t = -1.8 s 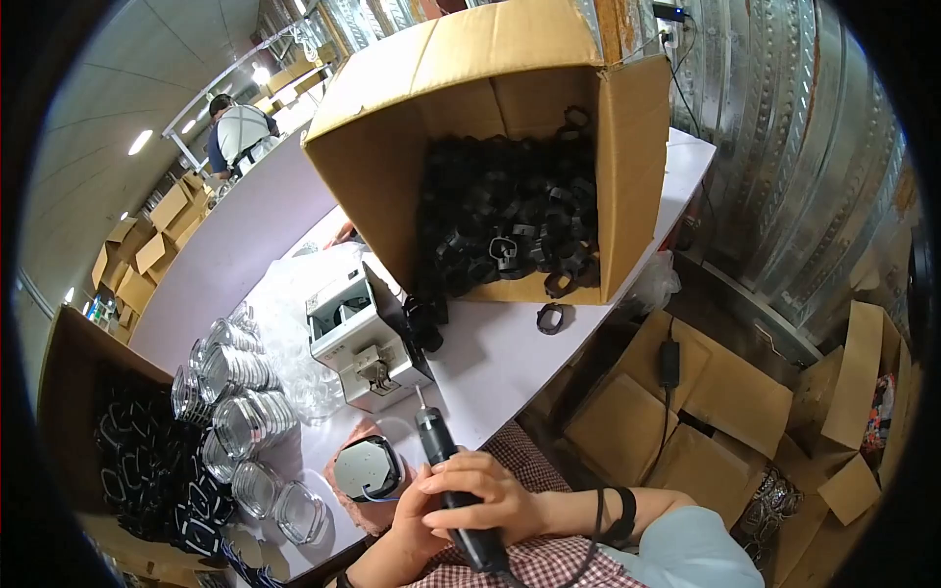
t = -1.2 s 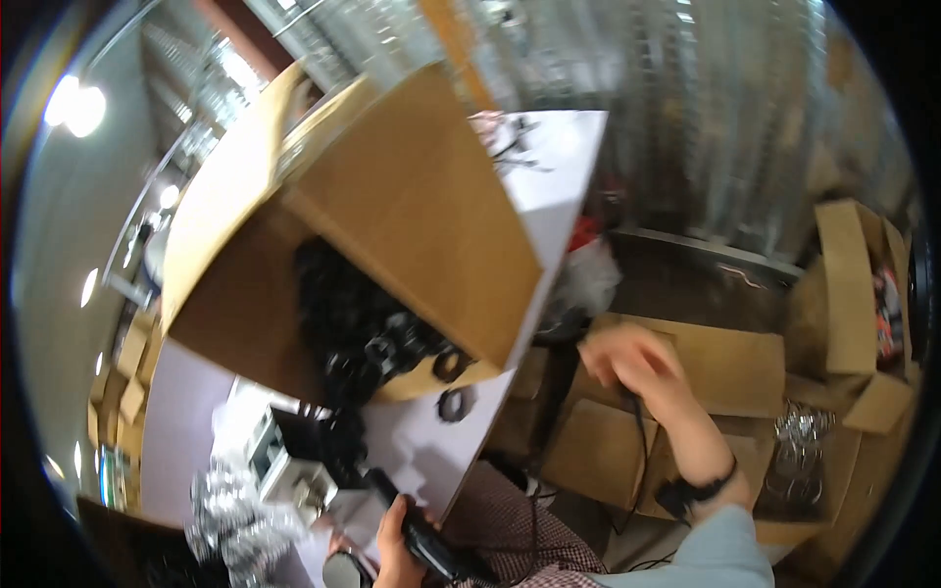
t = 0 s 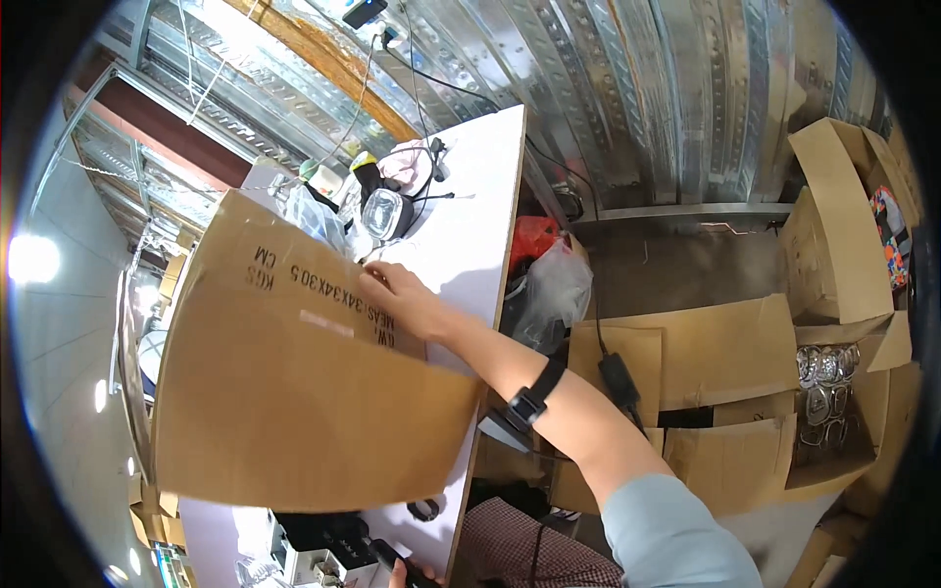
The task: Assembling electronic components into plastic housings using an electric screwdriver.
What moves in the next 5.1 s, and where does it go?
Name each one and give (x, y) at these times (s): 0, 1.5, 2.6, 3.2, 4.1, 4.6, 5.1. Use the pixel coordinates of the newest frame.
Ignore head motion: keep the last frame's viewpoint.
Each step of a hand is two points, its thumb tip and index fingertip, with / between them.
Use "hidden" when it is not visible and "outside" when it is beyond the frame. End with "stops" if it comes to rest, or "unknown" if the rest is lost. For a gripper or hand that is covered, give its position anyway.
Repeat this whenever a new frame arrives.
black electric screwdriver: (406, 569) hidden (444, 568) (452, 563) outside outside outside
cardboard box of black plastic rings: (294, 367) (294, 367) (294, 367) (294, 367) (283, 391) (321, 315) (339, 290)
small flat clear plastic bag: hidden (404, 260) (413, 269) (647, 342) hidden hidden hidden
left hand: (395, 561)/(417, 566) (390, 532)/(405, 536) (410, 550)/(421, 544) (412, 542)/(424, 540) outside outside outside
right hand: (364, 283)/(369, 272) (457, 259)/(466, 235) (437, 290)/(415, 260) (653, 371)/(654, 362) (335, 505)/(296, 490) (409, 375)/(372, 322) (424, 329)/(434, 263)

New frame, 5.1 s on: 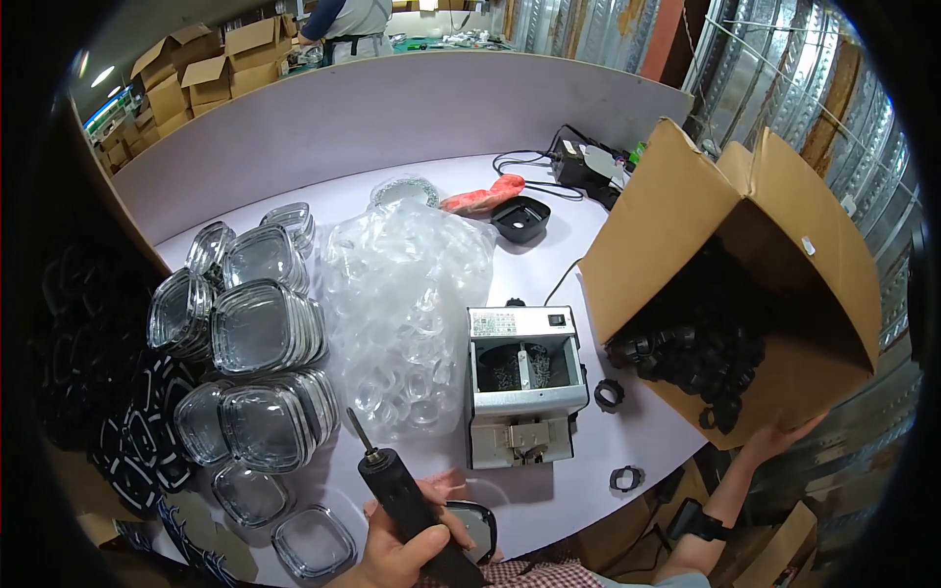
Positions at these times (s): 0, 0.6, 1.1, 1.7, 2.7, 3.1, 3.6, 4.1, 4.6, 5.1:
black electric screwdriver: (413, 517) (406, 504) (440, 549) (543, 556) (592, 535) (572, 517) (571, 478) hidden hidden hidden
cardboard box of black plastic rings: (728, 287) (732, 296) (697, 296) (706, 294) stops
crumpled translucent plastic bag: (775, 273) (775, 273) (775, 273) (775, 273) (775, 273) (775, 273) (775, 273) (775, 273) (775, 273) (704, 198)
black plastic ring: (626, 478) (626, 478) (626, 478) (624, 479) (597, 431) stops
left hand: (445, 528)/(447, 497) (437, 515)/(440, 488) (443, 538)/(438, 509) (561, 547)/(550, 525) (617, 512)/(611, 503) (594, 496)/(581, 486) (582, 468)/(573, 469) (572, 465)/(566, 468) (577, 459)/(570, 461) (591, 436)/(584, 438)
right hand: (789, 404)/(823, 408) (777, 416)/(802, 402) (722, 404)/(765, 383) (629, 501)/(636, 488) (583, 543)/(613, 524) (654, 511)/(667, 502) (732, 353)/(727, 345) (727, 320)/(699, 303) (719, 321)/(697, 306) (670, 217)/(677, 222)

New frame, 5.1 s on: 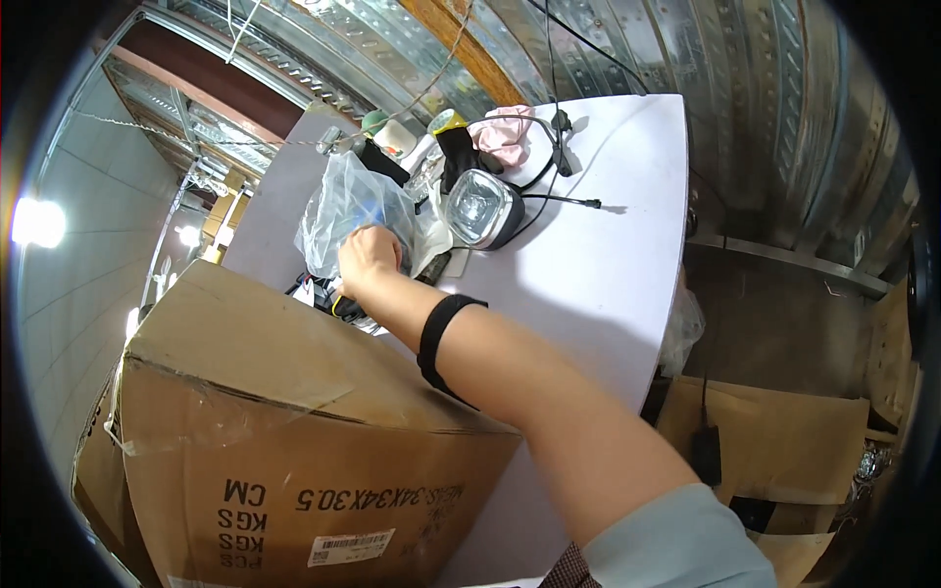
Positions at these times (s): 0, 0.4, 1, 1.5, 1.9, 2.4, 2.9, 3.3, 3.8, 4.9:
yellow and black hand screwdriver: hidden hidden hidden (347, 298) (369, 211) outside outside outside outside outside
crumpled translucent plastic bag: (353, 209) (391, 160) (360, 163) (386, 215) hidden hidden hidden hidden hidden hidden
left hand: (436, 578)/(441, 578) (447, 579)/(451, 578) (465, 571)/(468, 570) (458, 573)/(461, 571) outside outside outside outside stops
right hand: (351, 285)/(372, 264) (373, 201)/(380, 202) (345, 183)/(327, 156) (392, 311)/(387, 305) (365, 295)/(354, 282) outside outside outside outside outside

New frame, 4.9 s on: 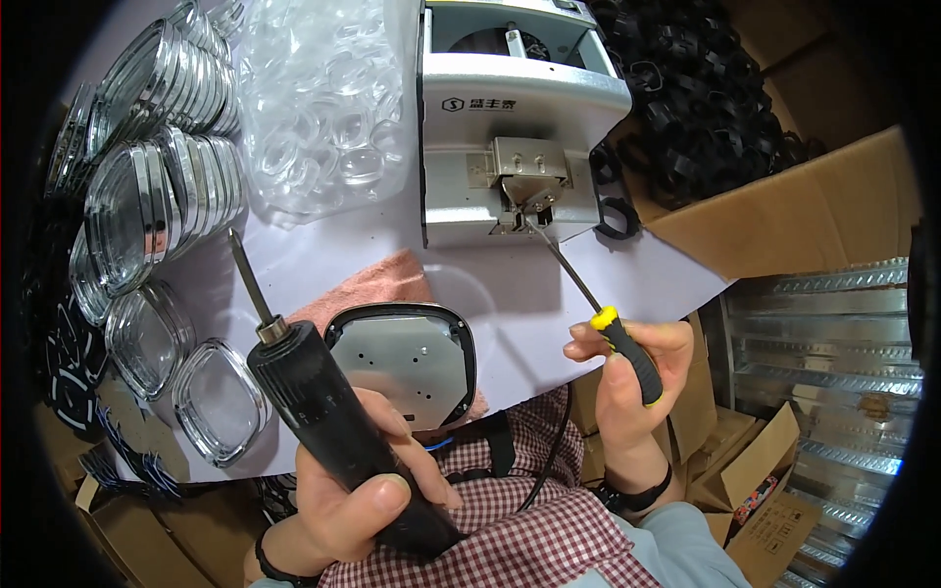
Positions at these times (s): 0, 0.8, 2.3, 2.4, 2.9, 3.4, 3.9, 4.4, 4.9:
black electric screwdriver: (344, 438) (339, 446) (333, 456) (336, 456) (329, 456) (330, 455) (323, 463) (328, 460) (334, 459)
yellow and black hand screwdriver: (619, 341) (649, 341) (653, 337) (651, 328) (660, 298) (657, 279) (690, 275) (635, 352) (622, 312)
left hand: (391, 482)/(391, 413) (386, 492)/(382, 421) (380, 499)/(380, 426) (382, 499)/(381, 427) (374, 500)/(371, 431) (376, 498)/(371, 429) (369, 506)/(367, 436) (376, 503)/(371, 432) (384, 500)/(376, 429)
right hand: (613, 359)/(637, 325) (630, 357)/(655, 328) (635, 342)/(657, 312) (640, 335)/(663, 303) (653, 303)/(668, 270) (657, 280)/(664, 253) (683, 274)/(689, 254) (623, 356)/(636, 324) (609, 326)/(620, 288)

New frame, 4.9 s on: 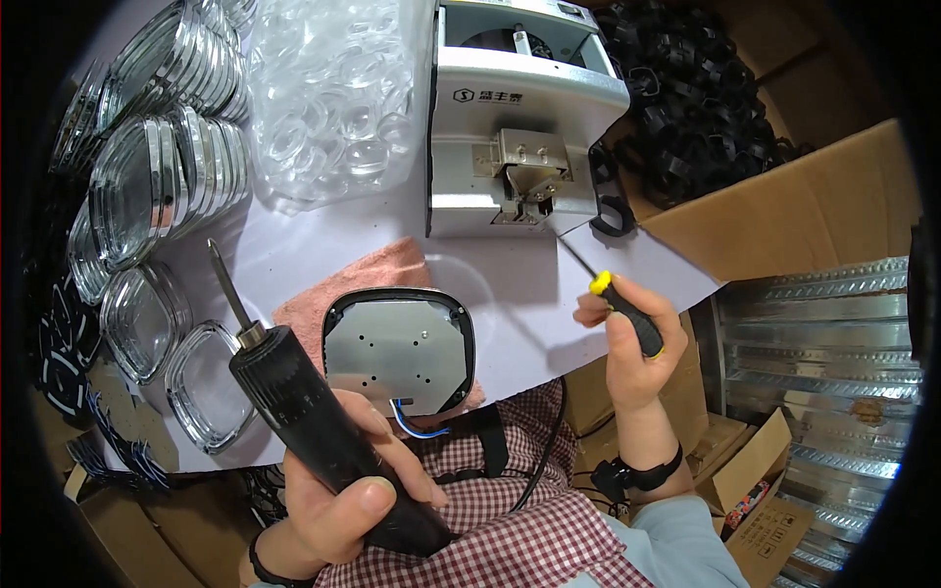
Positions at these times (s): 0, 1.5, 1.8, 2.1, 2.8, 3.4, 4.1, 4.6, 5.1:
black electric screwdriver: (331, 441) (374, 439) (466, 426) (647, 441) (641, 399) (638, 395) (630, 396) stops
yellow and black hand screwdriver: (619, 301) (604, 301) (625, 282) stops
left hand: (382, 484)/(374, 413) (386, 475)/(412, 415) (450, 397)/(513, 386) (622, 404)/(648, 351) (607, 356)/(630, 315) (604, 355)/(630, 315) (602, 360)/(627, 323) (600, 370)/(631, 328) (595, 363)/(630, 322)
right hand: (605, 318)/(616, 281) (597, 325)/(606, 284) (551, 434)/(552, 486) (611, 514)/(681, 501) (611, 469)/(679, 447) (608, 473)/(680, 446) (605, 484)/(674, 450) (601, 485)/(669, 459) (594, 483)/(666, 462)

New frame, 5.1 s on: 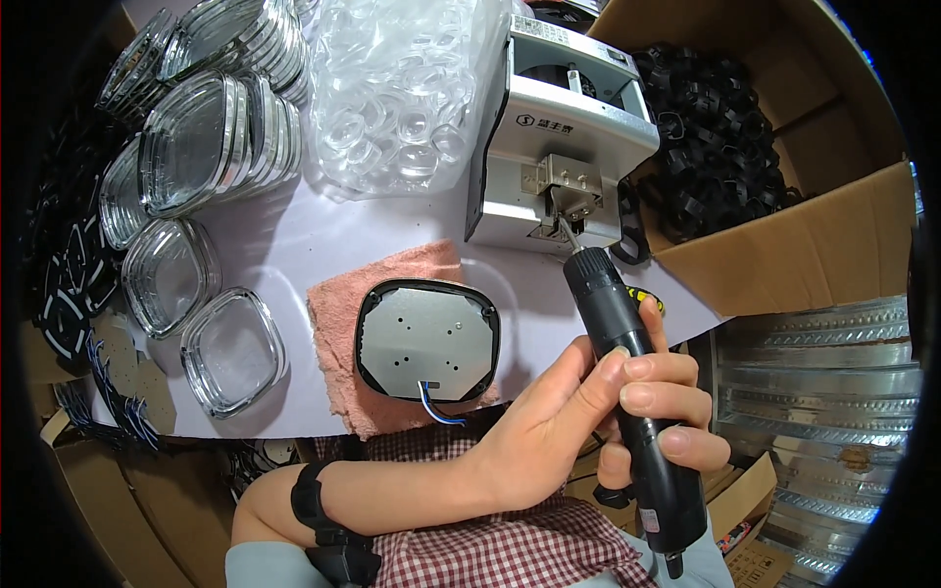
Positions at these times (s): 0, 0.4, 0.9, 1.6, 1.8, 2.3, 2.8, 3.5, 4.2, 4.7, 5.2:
black electric screwdriver: (635, 391) (636, 397) (633, 392) (632, 395) (634, 396) (590, 423) (586, 425) (584, 419) (600, 413) (600, 394) (600, 388)
yellow and black hand screwdriver: (641, 297) (641, 297) (641, 297) (641, 297) (641, 297) (641, 297) (629, 300) (674, 250) (675, 294) (657, 300) (659, 302)
left hand: (611, 360)/(640, 334) (612, 366)/(639, 343) (611, 356)/(638, 334) (612, 363)/(635, 340) (610, 367)/(637, 342) (597, 383)/(612, 409) (601, 399)/(605, 410) (597, 384)/(590, 406) (621, 387)/(616, 398) (620, 359)/(618, 360) (620, 349)/(617, 344)
right hand: (602, 469)/(669, 447) (600, 469)/(665, 451) (599, 465)/(664, 439) (594, 470)/(660, 454) (590, 466)/(656, 450) (583, 450)/(649, 478) (641, 321)/(652, 288) (710, 270)/(706, 231) (699, 311)/(699, 284) (674, 319)/(673, 298) (678, 324)/(679, 300)

